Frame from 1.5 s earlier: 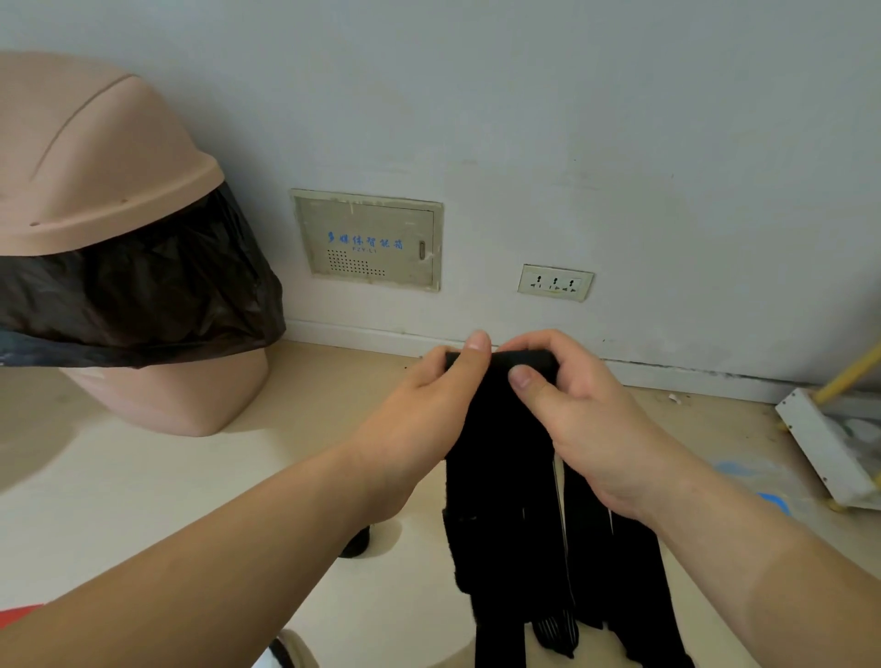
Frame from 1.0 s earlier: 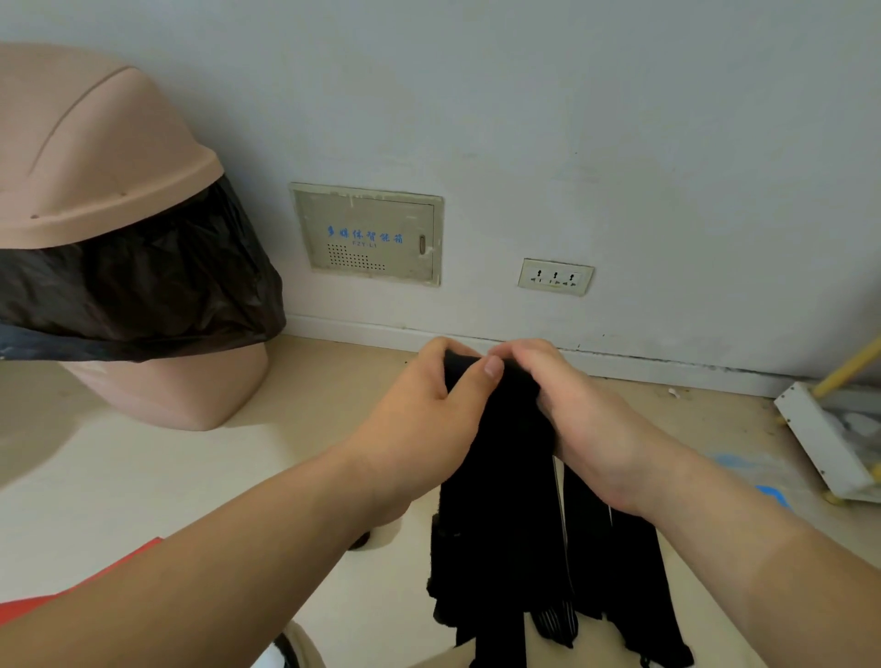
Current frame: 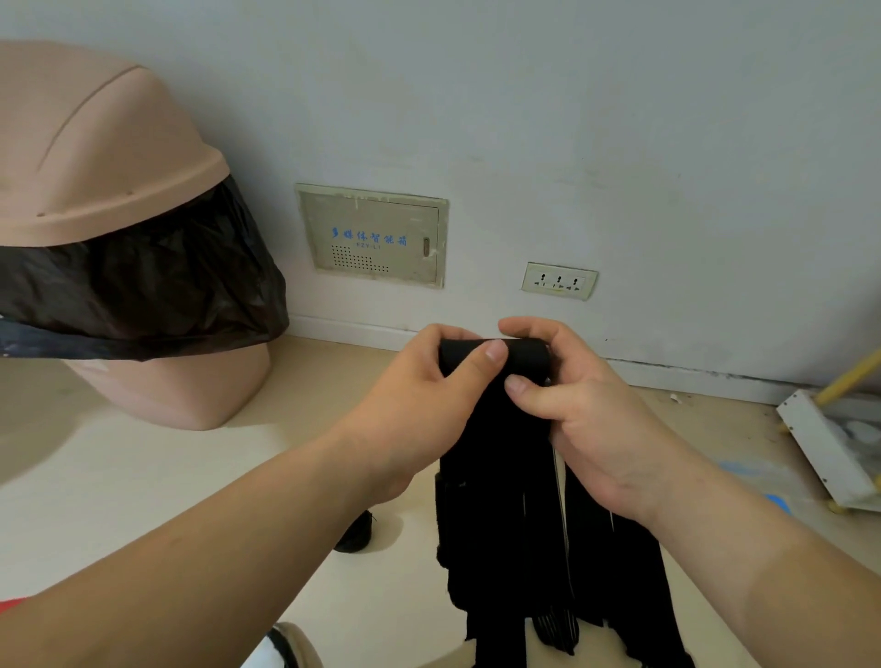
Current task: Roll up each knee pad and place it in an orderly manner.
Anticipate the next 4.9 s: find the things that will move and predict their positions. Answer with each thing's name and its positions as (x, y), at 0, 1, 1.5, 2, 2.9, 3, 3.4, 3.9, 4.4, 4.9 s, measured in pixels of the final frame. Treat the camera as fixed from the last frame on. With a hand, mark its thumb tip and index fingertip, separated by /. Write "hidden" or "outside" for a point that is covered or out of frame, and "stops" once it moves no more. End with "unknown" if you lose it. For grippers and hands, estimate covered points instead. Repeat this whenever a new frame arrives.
black XTEP knee wrap: (493, 443) (506, 447) (490, 443) (503, 463) (505, 432) (501, 427) (489, 421) (499, 423) (486, 404) (479, 400)
left hand: (499, 342)/(494, 348) (503, 386)/(501, 361) (492, 361)/(489, 349) (506, 396)/(505, 367) (496, 397)/(486, 329) (501, 396)/(491, 343) (490, 340)/(485, 345) (513, 379)/(486, 323) (490, 328)/(485, 329) (503, 333)/(497, 350)
right hand: (506, 385)/(493, 333) (510, 356)/(505, 359) (508, 350)/(488, 346) (514, 351)/(498, 353) (517, 346)/(491, 345) (510, 361)/(502, 333) (506, 399)/(497, 335) (517, 344)/(482, 359) (508, 355)/(486, 341) (490, 376)/(500, 367)

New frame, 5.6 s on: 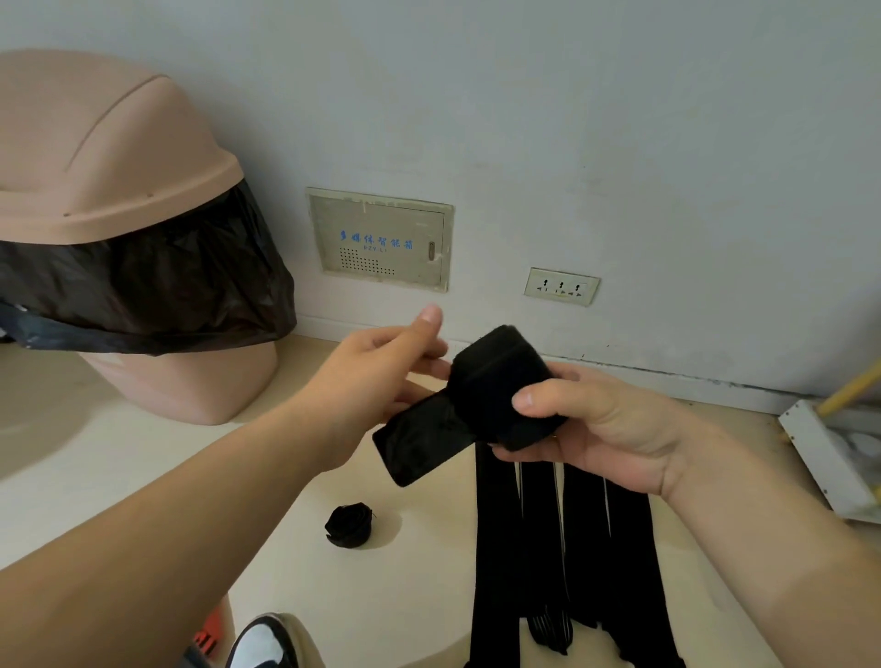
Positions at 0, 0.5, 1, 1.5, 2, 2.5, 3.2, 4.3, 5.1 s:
black XTEP knee wrap: (493, 388) (515, 372) (507, 356) (518, 354) (540, 368) (513, 376) (495, 377) (483, 393) (429, 557)
left hand: (445, 315)/(452, 356) (455, 365)/(461, 372) (461, 356)/(472, 363) (538, 386)/(535, 346) (528, 363)/(554, 325) (474, 360)/(471, 356) (495, 371)/(482, 366) (528, 444)/(481, 398) (439, 561)/(415, 548)
right hand: (513, 408)/(479, 392) (519, 379)/(499, 382) (484, 390)/(504, 356) (486, 379)/(493, 359) (517, 343)/(490, 361) (507, 349)/(492, 355) (509, 357)/(476, 378) (496, 369)/(476, 382) (448, 537)/(447, 531)

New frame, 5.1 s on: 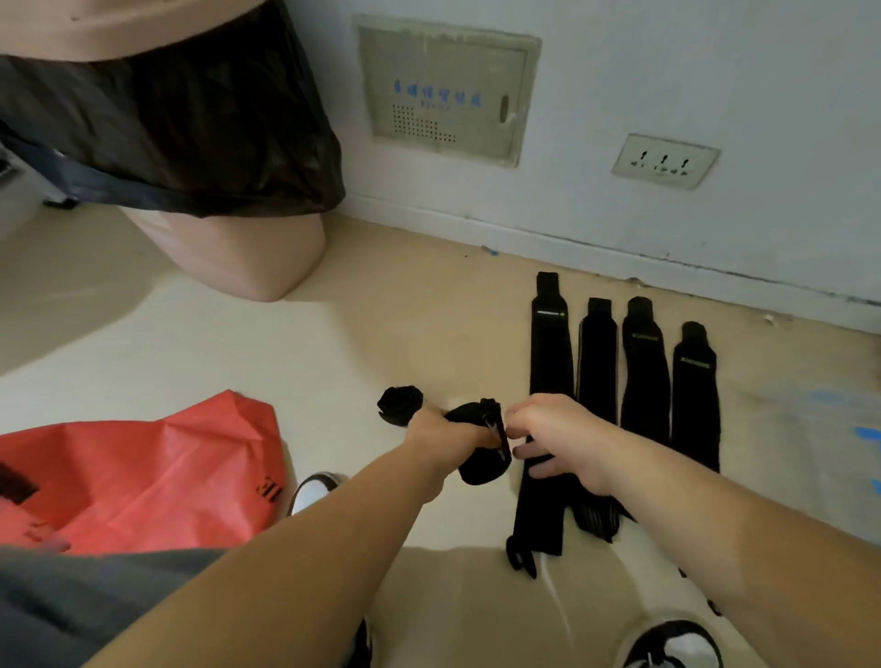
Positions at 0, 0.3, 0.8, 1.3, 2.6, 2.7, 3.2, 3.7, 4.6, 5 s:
black XTEP knee wrap: (482, 443) (431, 450) (426, 436) (418, 443) stops
black knee wrap with white and yellow logo: (552, 379) (552, 379) (552, 379) (552, 379) (526, 417) (525, 417) (525, 419) (531, 403) (622, 348) (616, 317)
left hand: (497, 448)/(470, 433) (443, 453)/(420, 444) (421, 424)/(394, 431) (460, 438)/(461, 433) (495, 475)/(500, 480) (491, 478)/(495, 480) (507, 480)/(506, 483) (533, 452)/(537, 452) (627, 234)/(658, 242) (601, 208)/(569, 275)
right hand: (510, 425)/(506, 420) (458, 425)/(453, 432) (444, 433)/(442, 441) (515, 445)/(505, 445) (537, 472)/(538, 478) (541, 476)/(541, 483) (529, 487)/(534, 485) (550, 442)/(537, 462) (657, 199)/(613, 234) (647, 245)/(615, 247)

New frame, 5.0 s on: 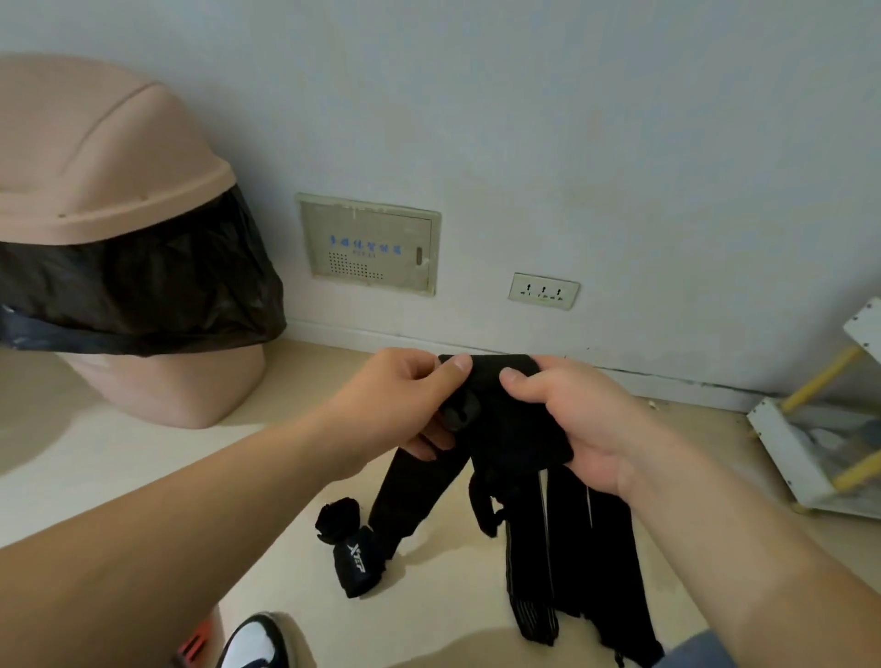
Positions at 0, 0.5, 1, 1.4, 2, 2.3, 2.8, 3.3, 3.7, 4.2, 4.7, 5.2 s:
black knee wrap with white and yellow logo: (496, 427) (514, 403) (480, 398) (473, 429) (467, 446) (469, 445) (480, 437) (466, 447) (474, 442) (468, 441) (475, 457) (468, 436)
left hand: (465, 358)/(454, 401) (467, 381)/(509, 341) (448, 357)/(489, 345) (465, 382)/(489, 329) (454, 361)/(469, 321) (465, 359)/(469, 319) (466, 360)/(485, 345) (462, 357)/(469, 340) (467, 367)/(469, 365) (467, 368)/(461, 340) (476, 356)/(492, 382) (473, 361)/(480, 353)
right hand: (501, 378)/(483, 379) (512, 355)/(487, 363) (497, 365)/(488, 368) (498, 374)/(498, 370) (493, 347)/(468, 341) (495, 358)/(480, 344) (494, 359)/(480, 343) (491, 358)/(473, 345) (482, 370)/(474, 338) (491, 373)/(474, 353) (500, 367)/(476, 351) (500, 341)/(467, 373)

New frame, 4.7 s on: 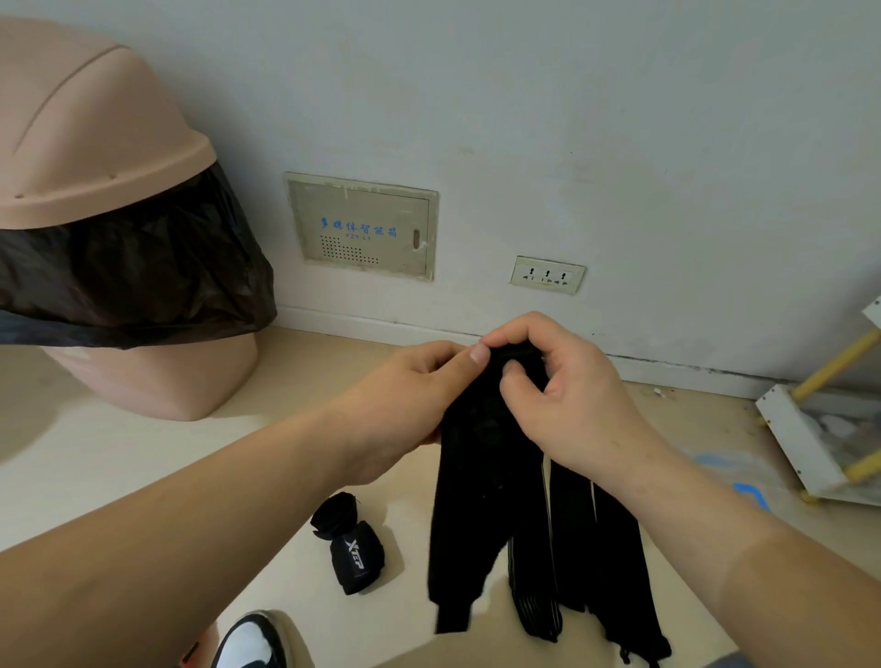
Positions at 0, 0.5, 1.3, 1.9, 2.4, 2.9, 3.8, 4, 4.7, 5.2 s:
black knee wrap with white and yellow logo: (479, 461) (470, 437) (465, 438) (495, 442) (481, 418) (503, 374) (482, 405) (478, 422) (476, 421) (466, 414)
left hand: (480, 351)/(498, 379) (477, 357)/(485, 348) (487, 349)/(480, 352) (503, 355)/(501, 344) (490, 373)/(448, 332) (496, 371)/(501, 380) (451, 367)/(472, 367) (463, 307)/(470, 335) (497, 350)/(478, 322) (484, 328)/(469, 337)
right hand: (507, 364)/(481, 347) (507, 335)/(470, 370) (496, 375)/(477, 336) (517, 316)/(472, 349) (513, 325)/(496, 330) (520, 315)/(496, 331) (503, 353)/(501, 322) (487, 376)/(484, 328) (506, 345)/(482, 338) (496, 378)/(485, 323)

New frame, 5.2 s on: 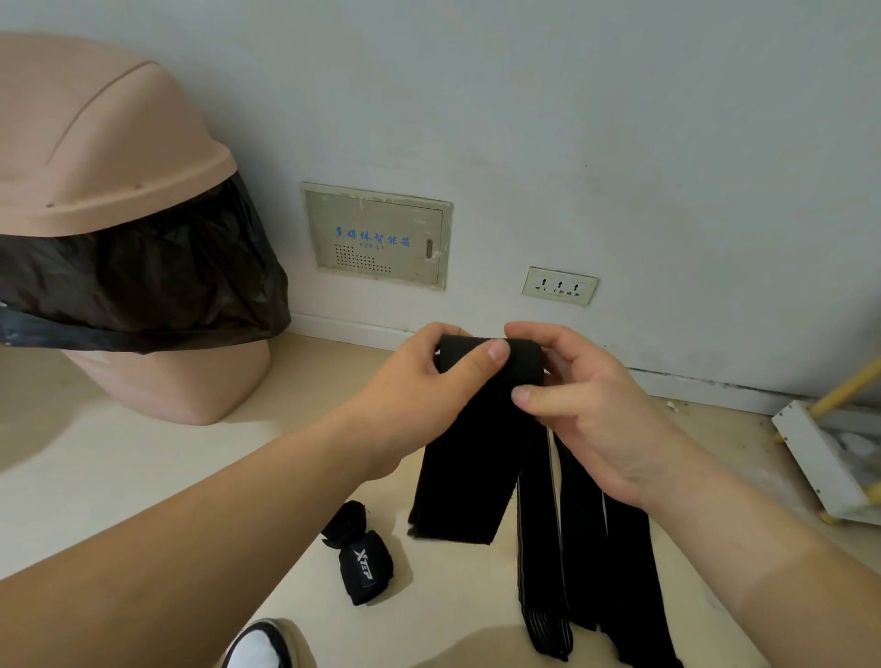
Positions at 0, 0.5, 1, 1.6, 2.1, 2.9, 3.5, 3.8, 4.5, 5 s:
black knee wrap with white and yellow logo: (482, 427) (511, 448) (504, 439) (495, 435) (497, 394) (512, 413) (502, 397) (501, 395) (522, 373) (536, 363)
left hand: (502, 342)/(485, 350) (537, 375)/(517, 345) (519, 394)/(502, 333) (514, 358)/(491, 351) (518, 402)/(507, 326) (518, 325)/(511, 350) (530, 359)/(510, 319) (518, 356)/(488, 309) (511, 395)/(510, 408) (496, 371)/(477, 386)
right hand: (512, 391)/(501, 336) (549, 320)/(507, 323) (519, 341)/(492, 359) (496, 408)/(500, 340) (509, 339)/(478, 355) (506, 401)/(499, 330) (530, 315)/(477, 350) (528, 325)/(485, 360) (550, 330)/(517, 351) (545, 349)/(536, 341)

